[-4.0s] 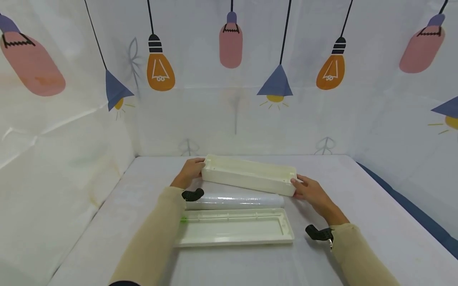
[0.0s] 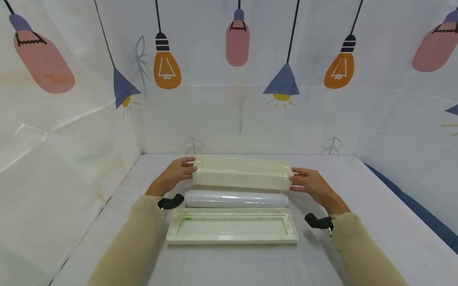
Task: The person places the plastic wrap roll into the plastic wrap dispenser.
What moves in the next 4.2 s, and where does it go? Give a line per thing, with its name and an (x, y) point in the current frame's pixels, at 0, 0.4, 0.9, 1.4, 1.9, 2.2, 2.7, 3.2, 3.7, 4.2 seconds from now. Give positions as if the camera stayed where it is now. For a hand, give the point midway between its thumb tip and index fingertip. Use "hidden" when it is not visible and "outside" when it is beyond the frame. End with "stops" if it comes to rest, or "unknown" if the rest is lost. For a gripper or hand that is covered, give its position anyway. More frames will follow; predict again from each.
cream plastic dispenser base: (243, 172) (238, 176) (236, 179) (238, 181) stops
left hand: (195, 164) (191, 168) (189, 173) (188, 176) (182, 177) (178, 182) (179, 189) (185, 195) (186, 198) (188, 199)
right hand: (291, 175) (289, 176) (287, 178) (287, 180) (290, 182) (294, 185) (295, 192) (289, 199) (288, 201) (287, 202)

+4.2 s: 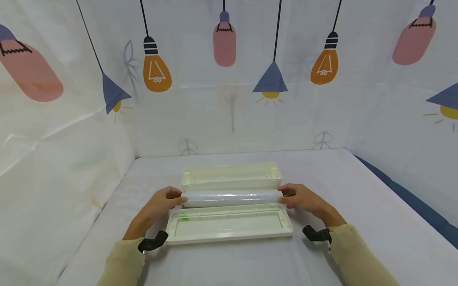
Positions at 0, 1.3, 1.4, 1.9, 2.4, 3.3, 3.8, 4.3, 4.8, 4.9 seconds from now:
plastic wrap roll: (231, 198) (234, 192) (233, 191) (233, 186) (231, 182) (230, 164) stops
left hand: (183, 200) (185, 192) (185, 189) (184, 184) (181, 180) (183, 162) (184, 162) (185, 165) stops
right hand: (280, 197) (282, 188) (283, 187) (283, 181) (280, 177) (276, 161) stops

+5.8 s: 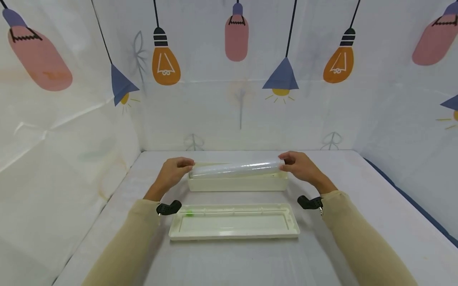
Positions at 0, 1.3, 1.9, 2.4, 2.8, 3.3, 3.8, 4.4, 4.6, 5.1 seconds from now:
cream dispenser lid with green label: (234, 222) (234, 222) (234, 222) (234, 222) (234, 222) (234, 222) (233, 218) (233, 218) (233, 217) (232, 209)
left hand: (192, 166) (192, 164) (183, 171) (182, 185) (184, 193) (184, 200) (184, 206) (184, 207) (184, 204) (184, 194)
right hand: (281, 163) (284, 163) (291, 170) (289, 185) (287, 195) (287, 202) (286, 207) (286, 206) (286, 205) (286, 199)

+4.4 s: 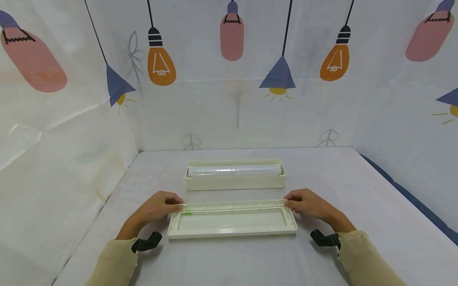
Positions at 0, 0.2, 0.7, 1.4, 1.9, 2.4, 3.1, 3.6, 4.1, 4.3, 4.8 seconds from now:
cream dispenser lid with green label: (232, 218) (232, 217) (231, 210) (231, 204) (231, 201) (232, 195) (233, 193) (233, 189) (235, 179) (234, 173) (234, 167)
left hand: (182, 209) (182, 206) (182, 196) (179, 189) (178, 187) (178, 184) (176, 184) (176, 180) (174, 173) (174, 170) (175, 167)
right hand: (285, 205) (285, 204) (285, 198) (285, 193) (286, 186) (288, 185) (289, 184) (291, 182) (295, 174) (294, 170) (293, 162)

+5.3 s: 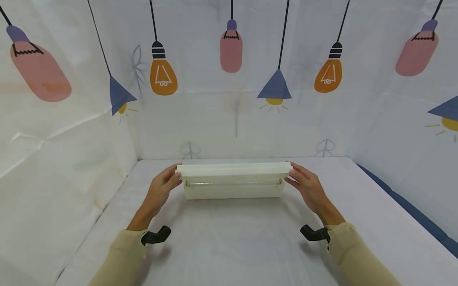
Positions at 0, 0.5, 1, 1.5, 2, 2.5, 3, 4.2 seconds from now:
left hand: (179, 170) (179, 171) (185, 176) (186, 179) (187, 180) (187, 182) (188, 180) (187, 174)
right hand: (291, 168) (285, 167) (284, 171) (280, 176) (279, 178) (279, 180) (281, 177) (283, 177)

